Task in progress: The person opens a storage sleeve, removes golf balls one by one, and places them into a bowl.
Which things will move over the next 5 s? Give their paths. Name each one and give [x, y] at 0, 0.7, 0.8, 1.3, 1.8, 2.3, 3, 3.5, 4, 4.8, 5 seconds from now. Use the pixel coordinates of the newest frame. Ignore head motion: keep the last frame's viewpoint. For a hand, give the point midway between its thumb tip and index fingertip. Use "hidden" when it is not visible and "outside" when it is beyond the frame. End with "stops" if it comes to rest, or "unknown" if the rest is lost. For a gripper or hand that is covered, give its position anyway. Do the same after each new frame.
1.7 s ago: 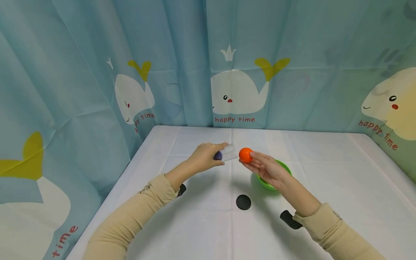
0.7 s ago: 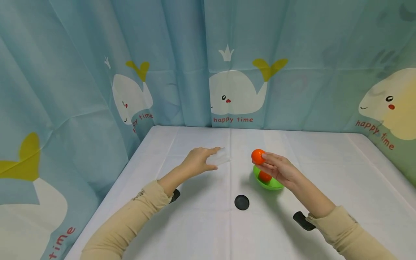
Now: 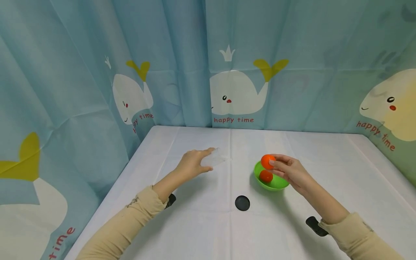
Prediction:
clear plastic storage tube: [203, 162] [198, 163] [198, 163] [198, 163] [198, 164] [199, 165] [200, 164] [202, 162] [206, 162] [212, 159] [214, 157]
orange golf ball: [268, 162] [276, 163] [277, 164] [277, 167] [280, 172] [277, 176] stops
left hand: [214, 160] [207, 161] [207, 161] [207, 160] [209, 162] [209, 163] [210, 163] [212, 161] [217, 162] [222, 160] [225, 159]
right hand: [269, 160] [277, 161] [277, 162] [277, 168] [278, 176] [277, 179] [275, 179] [275, 175] [267, 170] [258, 160] [258, 156]

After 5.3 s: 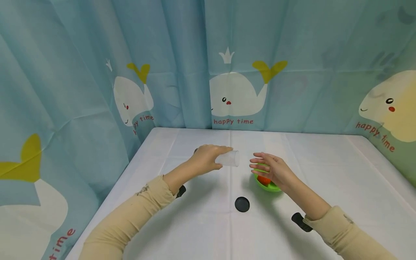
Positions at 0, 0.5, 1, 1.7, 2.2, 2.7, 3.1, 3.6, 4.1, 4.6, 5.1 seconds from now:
clear plastic storage tube: [216, 157] [219, 155] [220, 151] [221, 150] [221, 148] [220, 147] [219, 147] [217, 147] [214, 148] [211, 149] [210, 151]
blue golf ball: hidden hidden hidden hidden [232, 155] [240, 155] [241, 154] [241, 152] [241, 151] [247, 151] [255, 151]
left hand: [227, 158] [230, 158] [231, 156] [232, 157] [232, 155] [231, 151] [230, 150] [227, 149] [224, 149] [222, 149] [219, 150]
right hand: [255, 155] [253, 153] [249, 154] [247, 154] [246, 154] [245, 155] [246, 153] [245, 152] [246, 152] [249, 152] [258, 151]

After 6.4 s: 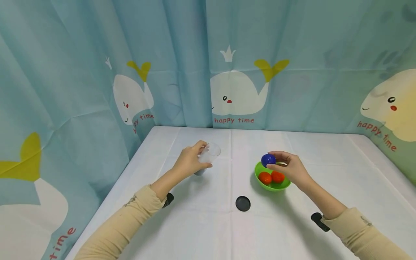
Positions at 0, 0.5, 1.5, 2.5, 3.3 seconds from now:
clear plastic storage tube: [205, 160] [204, 163] [205, 169] stops
blue golf ball: [268, 161] [269, 163] [269, 166] [269, 169] [269, 170]
left hand: [210, 157] [209, 159] [208, 165] [203, 166] [204, 169]
right hand: [268, 160] [269, 163] [268, 168] [267, 169] [268, 172]

